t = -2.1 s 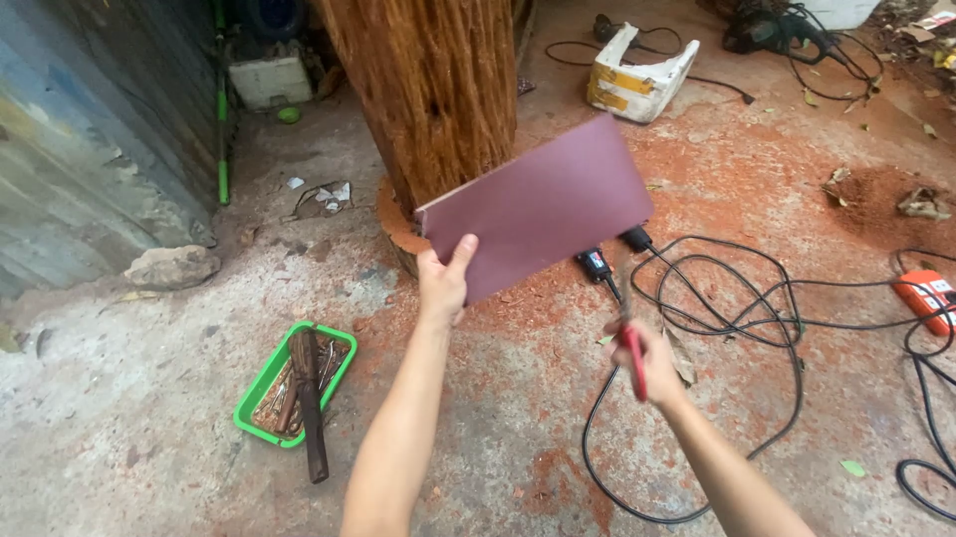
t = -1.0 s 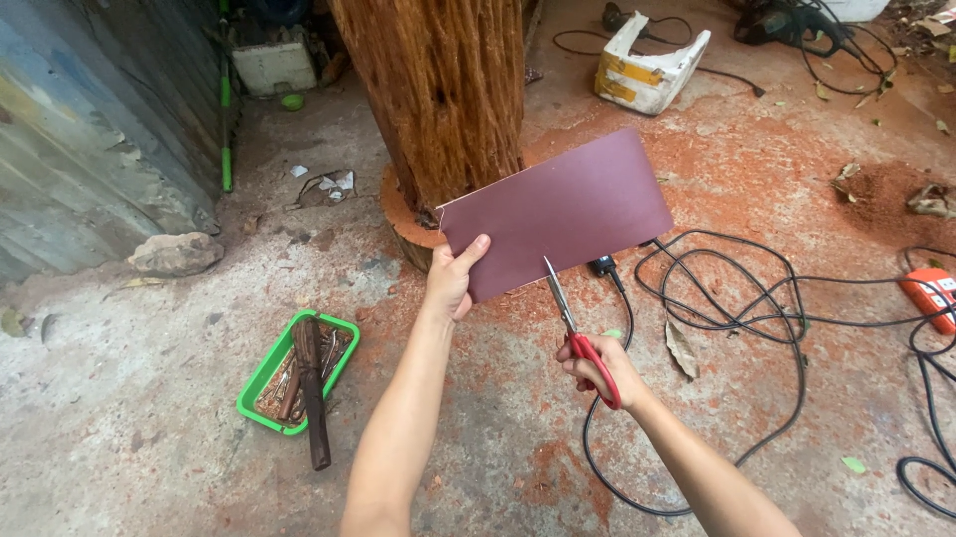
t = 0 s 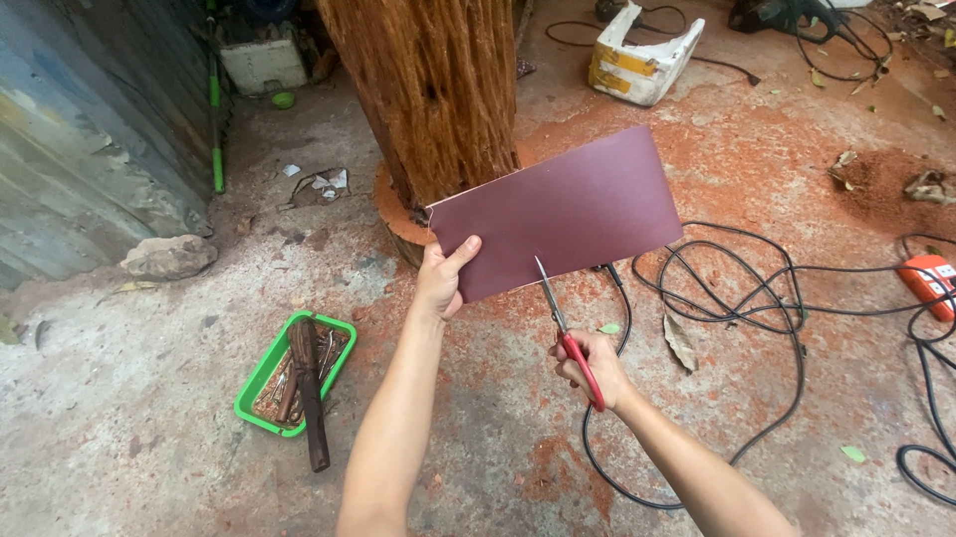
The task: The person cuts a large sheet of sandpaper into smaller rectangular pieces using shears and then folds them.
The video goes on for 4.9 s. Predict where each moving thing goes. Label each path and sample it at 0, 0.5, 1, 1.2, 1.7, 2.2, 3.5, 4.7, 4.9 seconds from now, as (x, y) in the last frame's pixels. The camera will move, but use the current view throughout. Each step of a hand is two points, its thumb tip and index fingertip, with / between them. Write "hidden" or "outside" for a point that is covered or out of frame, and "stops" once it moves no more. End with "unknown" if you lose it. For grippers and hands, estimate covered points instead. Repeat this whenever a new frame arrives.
red-handled scissors: (566, 337) (567, 338) (564, 338) (586, 344) (712, 261) (748, 256) (571, 328) (570, 318) (570, 318)
large maroon sandpaper sheet: (556, 212) (554, 213) (552, 216) (526, 199) (555, 276) (578, 258) (483, 200) (505, 215) (505, 218)
left hand: (480, 232)/(479, 227) (481, 235)/(480, 229) (479, 235)/(480, 231) (451, 228)/(446, 226) (482, 261)/(481, 259) (421, 236)/(498, 232) (522, 239)/(513, 228) (543, 255)/(536, 245) (544, 256)/(537, 246)
right hand: (555, 369)/(555, 361) (557, 372)/(557, 363) (560, 367)/(554, 359) (571, 367)/(554, 343) (637, 292)/(640, 261) (658, 269)/(667, 239) (547, 349)/(548, 331) (547, 336)/(546, 335) (547, 337)/(546, 336)

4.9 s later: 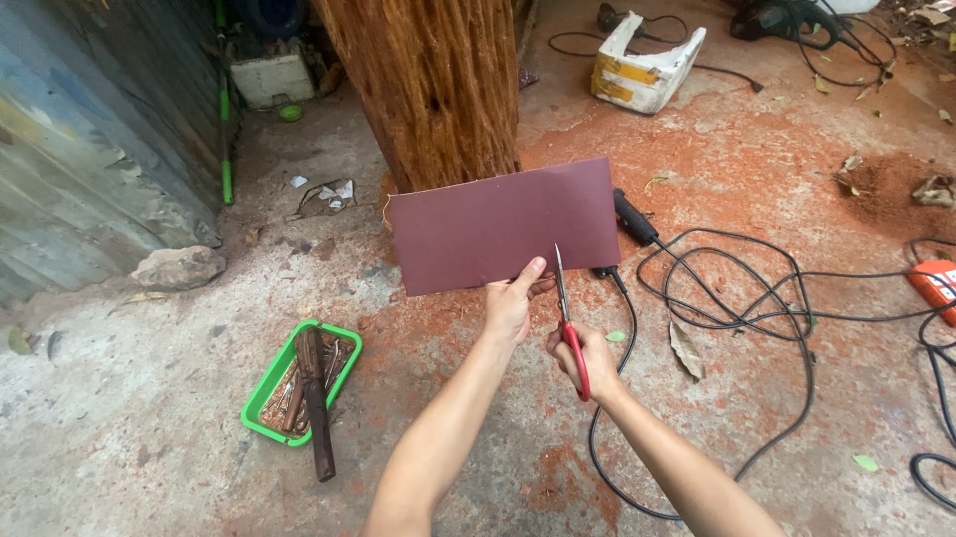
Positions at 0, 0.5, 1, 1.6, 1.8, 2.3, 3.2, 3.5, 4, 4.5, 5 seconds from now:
red-handled scissors: (568, 325) (570, 328) (545, 432) (531, 450) stops
large maroon sandpaper sheet: (503, 227) (509, 226) (482, 219) (514, 245) (531, 261) (541, 353) (484, 334) (426, 304) (502, 318) (594, 353) (597, 342)
curled maroon sandpaper piece: hidden hidden hidden hidden hidden hidden (628, 522) (774, 486) (575, 438) stops
left hand: (542, 264)/(535, 254) (546, 265)/(538, 255) (518, 250)/(521, 253) (545, 273)/(541, 278) (568, 291)/(564, 299) (587, 308)/(569, 315) (448, 261)/(459, 290) (345, 270)/(367, 272) (448, 242)/(450, 262) (488, 247)/(542, 237) (590, 315)/(580, 317)
right hand: (546, 344)/(546, 344) (556, 353)/(555, 354) (550, 435)/(564, 454) (588, 324)/(590, 300) (591, 313)/(586, 297) (589, 340)/(594, 345) (681, 524)/(679, 524) (742, 463)/(739, 462) (604, 346)/(597, 334) (625, 332)/(638, 340) (620, 333)/(632, 322)

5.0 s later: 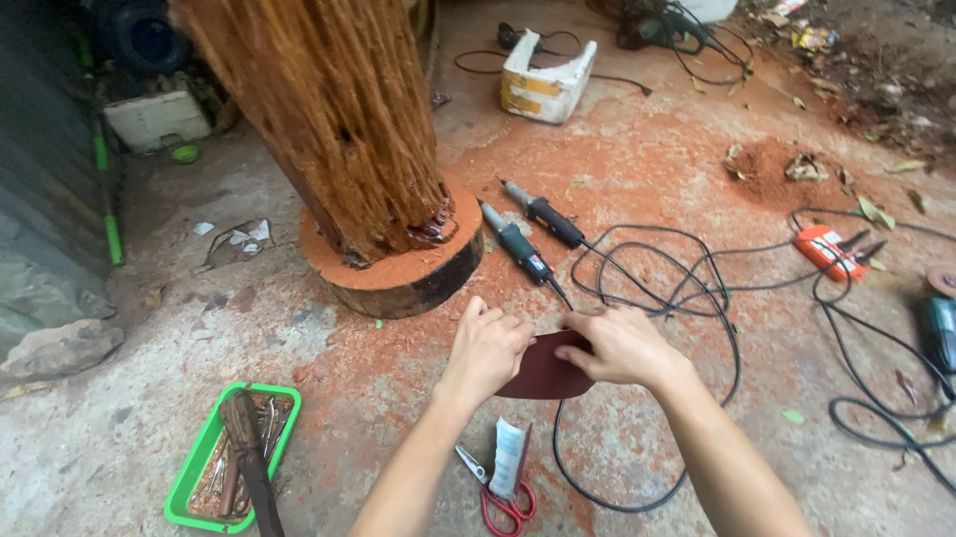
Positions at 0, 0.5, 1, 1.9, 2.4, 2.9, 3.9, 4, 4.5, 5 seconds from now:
large maroon sandpaper sheet: (544, 367) (535, 374) (533, 380) (471, 307) (458, 318) (537, 292) (537, 280) (541, 283) (447, 285) (442, 343)
small maroon sandpaper piece: hidden hidden hidden (547, 352) (525, 411) (525, 411) (525, 411) (525, 411) (525, 411) (509, 405)
left hand: (532, 340)/(523, 344) (554, 316)/(525, 329) (548, 304)/(524, 326) (401, 269)/(428, 284) (390, 272)/(420, 290) (503, 296)/(489, 293) (509, 298)/(512, 276) (516, 307)/(515, 285) (436, 280)/(412, 281) (427, 341)/(412, 339)
right hand: (564, 354)/(574, 341) (549, 358)/(567, 362) (545, 355)/(561, 358) (576, 302)/(573, 321) (542, 331)/(548, 291) (570, 286)/(565, 273) (598, 282)/(635, 243) (597, 275)/(597, 255) (582, 334)/(582, 326) (542, 411)/(549, 412)

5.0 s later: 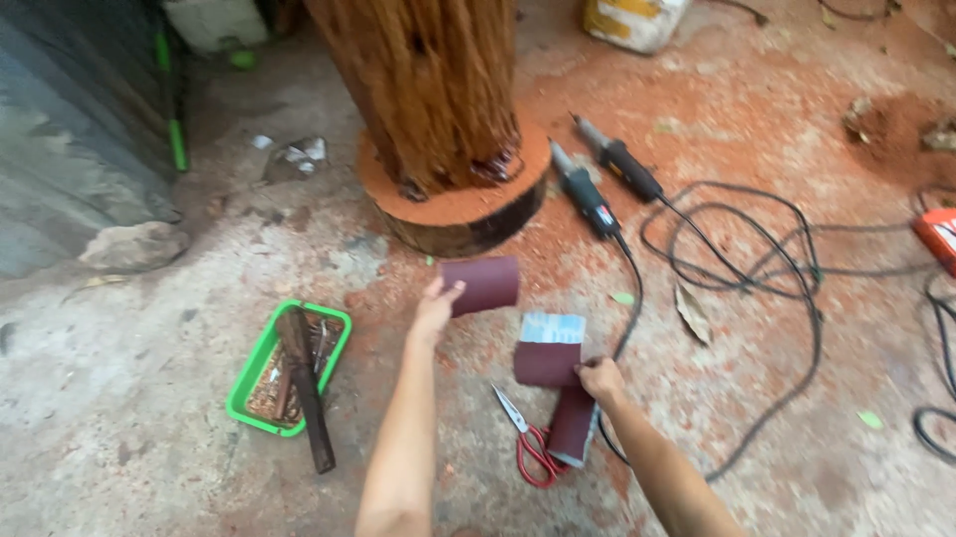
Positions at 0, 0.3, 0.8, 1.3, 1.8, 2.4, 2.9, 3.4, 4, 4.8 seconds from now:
large maroon sandpaper sheet: (480, 283) (497, 286) (548, 281) (516, 281) (499, 275) (607, 275) (613, 276) (605, 276) (545, 238) (548, 225)
curled maroon sandpaper piece: (572, 427) (572, 427) (572, 427) (572, 427) (572, 427) (572, 427) (572, 427) (572, 427) (572, 427) (547, 440)
small maroon sandpaper piece: (547, 364) (534, 340) (512, 291) hidden hidden hidden hidden hidden hidden hidden
small maroon sandpaper piece: (553, 328) (553, 328) (553, 328) (545, 339) (554, 346) (735, 323) hidden hidden hidden hidden
left hand: (465, 280)/(450, 275) (475, 282)/(470, 272) (533, 275)/(533, 265) (495, 271)/(495, 269) (481, 270)/(483, 255) (587, 274)/(582, 250) (616, 281)/(591, 254) (587, 255)/(556, 238) (545, 232)/(516, 209) (519, 220)/(511, 199)
right hand: (573, 365)/(580, 367) (592, 331)/(594, 326) (586, 283)/(585, 280) (568, 386)/(560, 346) (605, 325)/(591, 321) (653, 251)/(649, 237) (644, 246)/(647, 266) (635, 270)/(653, 253) (590, 384)/(597, 357) (556, 423)/(556, 414)

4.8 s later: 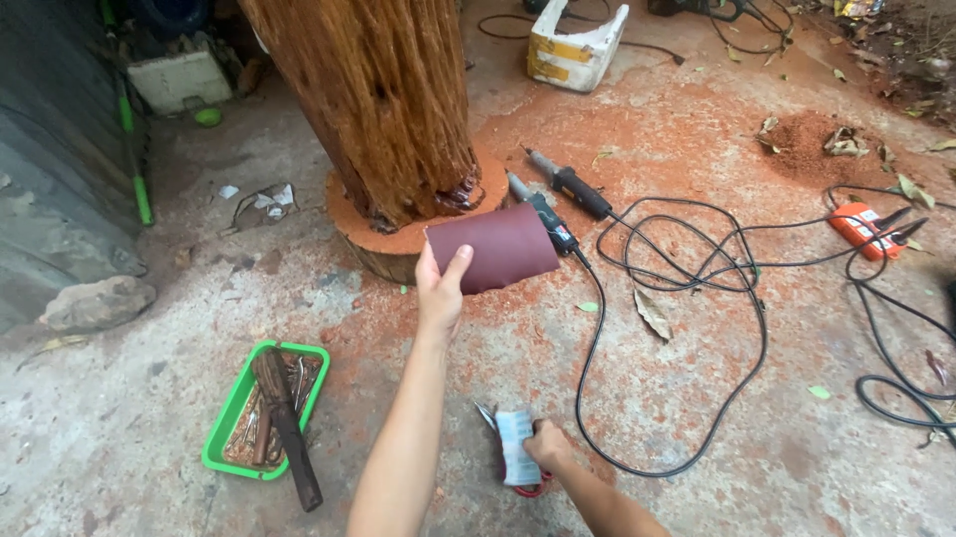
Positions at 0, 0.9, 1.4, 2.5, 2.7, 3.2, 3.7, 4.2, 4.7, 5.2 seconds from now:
red-handled scissors: (494, 427) (521, 453) (526, 358) (537, 340) (534, 340) (544, 334) (548, 335) (582, 294) (630, 232) (648, 238)
large maroon sandpaper sheet: (493, 249) (511, 285) (420, 260) (447, 272) (440, 272) (459, 287) (437, 239) (487, 255) (550, 285) (566, 292)
curled maroon sandpaper piece: (517, 449) (332, 475) stops
left hand: (467, 247)/(459, 229) (485, 279)/(489, 249) (398, 261)/(394, 240) (428, 269)/(423, 249) (420, 270)/(416, 247) (437, 282)/(438, 260) (412, 246)/(396, 228) (463, 256)/(457, 225) (536, 282)/(533, 256) (537, 285)/(540, 248)
right hand: (530, 440)/(530, 432) (526, 478)/(532, 457) (511, 391)/(513, 387) (503, 376)/(500, 377) (508, 388)/(496, 371) (510, 380)/(506, 368) (523, 381)/(520, 348) (555, 313)/(561, 305) (582, 268)/(587, 248) (597, 271)/(604, 254)

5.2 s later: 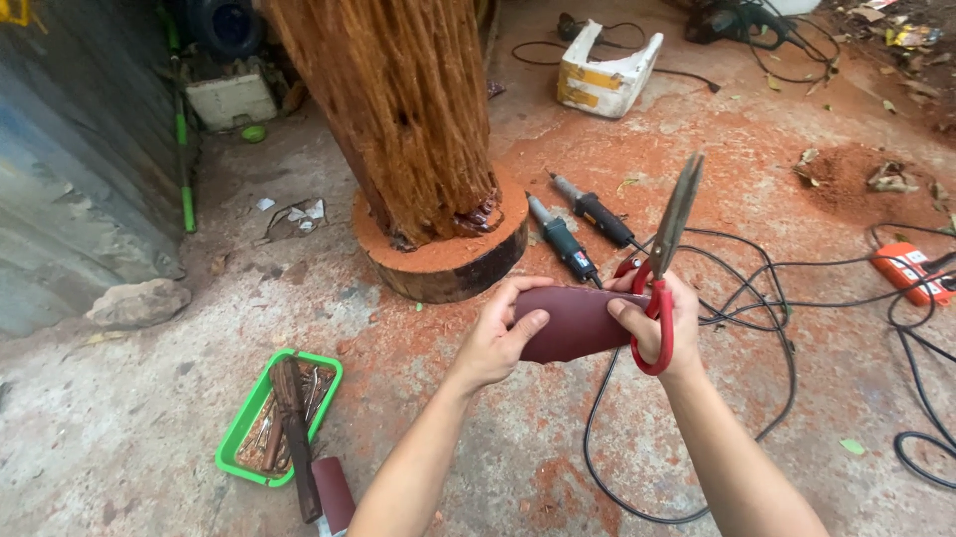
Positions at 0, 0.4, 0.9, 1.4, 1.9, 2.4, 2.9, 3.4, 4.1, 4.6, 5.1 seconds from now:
red-handled scissors: (659, 274) (673, 263) (588, 334) (558, 350) (555, 347) (554, 346) (555, 348) (556, 348) (557, 352) (568, 342) (560, 352)
large maroon sandpaper sheet: (577, 322) (572, 302) (489, 230) (516, 255) (516, 257) (516, 257) (516, 254) (519, 255) (523, 257) (529, 254) (540, 258)
left hand: (546, 313)/(552, 276) (526, 289)/(531, 261) (455, 253)/(460, 240) (489, 268)/(488, 258) (495, 272)/(491, 258) (494, 270)/(491, 264) (494, 273)/(491, 263) (496, 272)/(493, 263) (499, 273)/(497, 260) (496, 274)/(493, 262) (513, 272)/(505, 266)
right hand: (611, 303)/(620, 286) (624, 288)/(631, 274) (564, 365)/(567, 347) (543, 378)/(553, 368) (547, 379)/(550, 369) (547, 379)/(549, 369) (536, 376)/(548, 372) (548, 377)/(552, 374) (558, 383)/(555, 379) (555, 377)/(548, 360) (551, 382)/(543, 353)

